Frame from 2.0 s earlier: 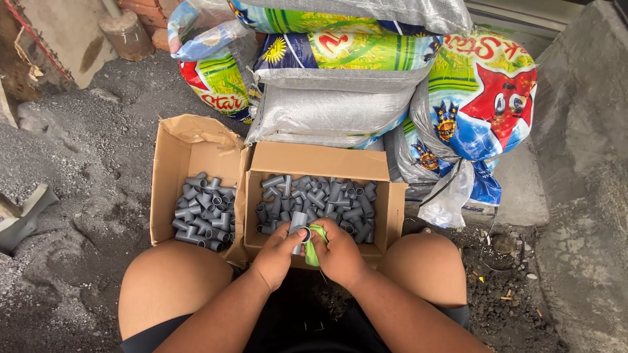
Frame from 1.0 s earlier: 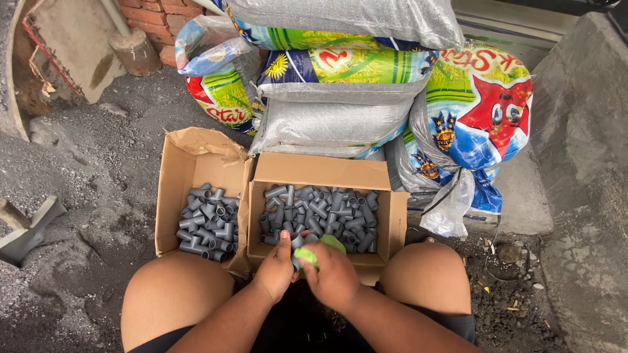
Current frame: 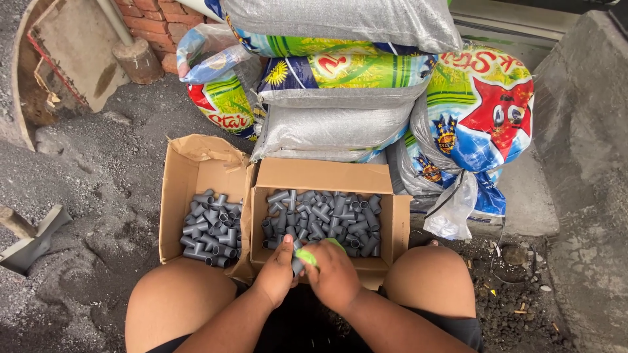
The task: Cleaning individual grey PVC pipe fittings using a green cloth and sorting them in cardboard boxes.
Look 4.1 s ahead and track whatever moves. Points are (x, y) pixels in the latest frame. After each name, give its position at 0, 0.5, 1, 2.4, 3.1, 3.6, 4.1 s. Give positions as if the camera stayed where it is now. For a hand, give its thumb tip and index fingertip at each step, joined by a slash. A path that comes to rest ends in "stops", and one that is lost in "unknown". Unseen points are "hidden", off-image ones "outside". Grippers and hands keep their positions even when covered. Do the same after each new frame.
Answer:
grey PVC tee fitting: (297, 259) (300, 258) (300, 257) (290, 252) (288, 254) (285, 252) (297, 251)
left hand: (287, 235)/(303, 252) (303, 243)/(305, 250) (302, 243)/(307, 251) (299, 248)/(301, 245) (298, 246)/(301, 243) (296, 251)/(297, 245) (298, 239)/(304, 242)
right hand: (306, 262)/(304, 252) (312, 252)/(317, 241) (313, 255)/(309, 241) unknown

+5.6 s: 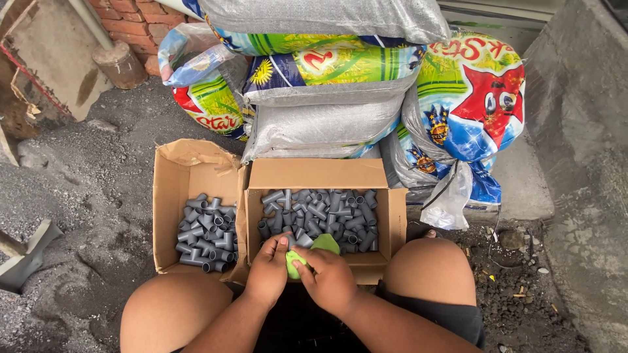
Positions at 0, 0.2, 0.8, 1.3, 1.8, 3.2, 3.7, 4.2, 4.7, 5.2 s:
grey PVC tee fitting: (297, 243) (294, 249) (293, 248) (293, 244) (291, 248) (293, 249) (297, 250) stops
left hand: (284, 239)/(292, 235) (281, 239)/(290, 238) (289, 244)/(293, 241) (285, 242)/(291, 236) (287, 240)/(290, 232) (292, 243)/(290, 233) (298, 246)/(296, 238) (301, 250)/(296, 240) stops
right hand: (297, 262)/(294, 246) (311, 246)/(311, 228) (299, 261)/(296, 244) (296, 262)/(293, 246) (302, 255)/(302, 243) (309, 247)/(311, 235) (315, 241)/(316, 229) (315, 243)/(315, 231) (313, 247)/(312, 235) (311, 250)/(314, 238)

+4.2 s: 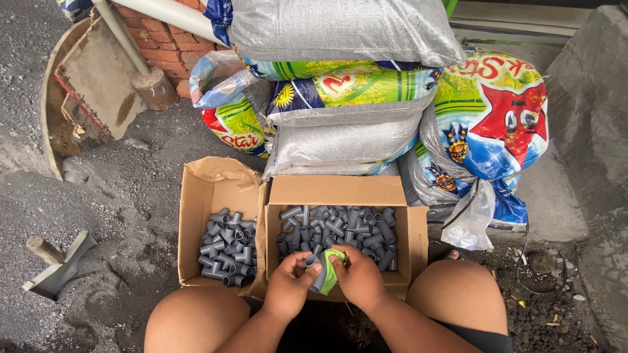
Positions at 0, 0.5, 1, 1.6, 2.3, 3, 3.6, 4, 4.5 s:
right hand: (332, 259)/(332, 248) (329, 264)/(329, 252) (327, 267)/(330, 255) (327, 270)/(324, 252) (328, 273)/(326, 254) (334, 264)/(331, 248) (330, 271)/(327, 253) stops

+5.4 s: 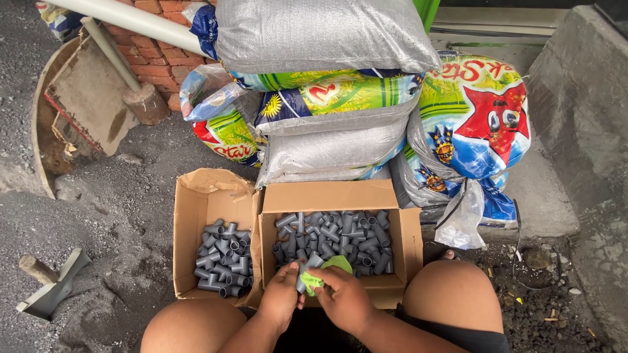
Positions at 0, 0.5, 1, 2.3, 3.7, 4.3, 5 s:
left hand: (294, 263)/(306, 265) (302, 264)/(312, 277) (312, 269)/(314, 282) (300, 269)/(311, 280) (305, 266)/(311, 272) (316, 288)/(309, 257) (307, 280)/(300, 256)
right hand: (317, 286)/(310, 269) (321, 279)/(314, 262) (323, 277)/(317, 258) (322, 275)/(317, 255) (324, 276)/(319, 252) (328, 273)/(326, 249) (323, 273)/(321, 246)

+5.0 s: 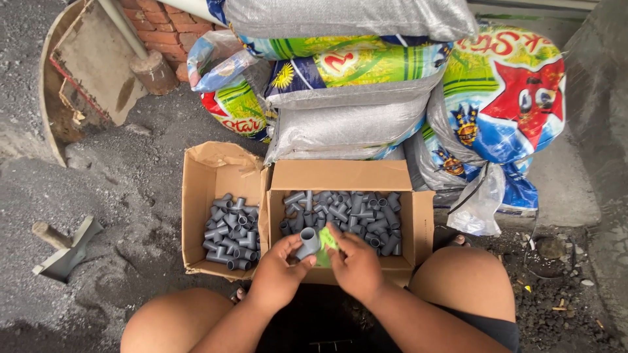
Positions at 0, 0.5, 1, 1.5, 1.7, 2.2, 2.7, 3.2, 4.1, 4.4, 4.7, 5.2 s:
green cloth: (326, 245) (329, 248) (326, 246) (327, 240) (328, 244) (322, 249) (336, 226) (396, 208) (397, 210) (394, 209) (392, 212) (372, 218)
grey PVC tee fitting: (308, 243) (311, 244) (315, 242) (313, 244) (316, 242) (307, 240) (243, 243) (243, 251) stops
left hand: (314, 260)/(308, 235) (311, 254)/(304, 243) (314, 257)/(310, 247) (315, 254)/(303, 239) (314, 254)/(305, 240) (302, 247)/(293, 236) (241, 248)/(236, 250) (287, 251)/(281, 250) (337, 239)/(342, 222) (336, 248)/(342, 229) (339, 250)/(334, 230) (336, 220)/(326, 217)
right hand: (330, 253)/(330, 227) (328, 259)/(327, 239) (326, 257)/(319, 238) (331, 238)/(323, 226) (323, 251)/(316, 237) (319, 252)/(319, 243) (349, 208)/(349, 204) (417, 189)/(426, 184) (423, 204)/(427, 202) (418, 208)/(423, 206) (415, 209)/(423, 209) (379, 210)/(379, 207)

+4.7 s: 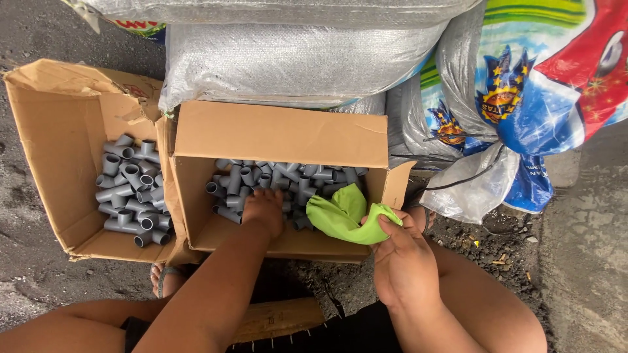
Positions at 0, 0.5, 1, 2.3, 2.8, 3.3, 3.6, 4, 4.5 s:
green cloth: (349, 218) (318, 236) (295, 287) (280, 292) (276, 298) (281, 284) (277, 291) (277, 304) (287, 289)
grey PVC tee fitting: hidden (266, 206) (241, 294) (251, 296) (246, 301) (246, 285) (245, 294) (249, 298) (259, 311)
left hand: (282, 221)/(278, 193) (269, 218)/(258, 203) (248, 310)/(243, 278) (248, 300)/(253, 280) (243, 303)/(251, 281) (237, 297)/(242, 280) (238, 300)/(245, 288) (242, 301)/(245, 295) (245, 308)/(252, 311)
right hand: (382, 219)/(393, 220) (329, 229)/(330, 218) (259, 309)/(258, 283) (261, 309)/(256, 283) (257, 314)/(251, 289) (264, 293)/(266, 263) (259, 307)/(252, 284) (258, 315)/(251, 292) (285, 285)/(281, 262)

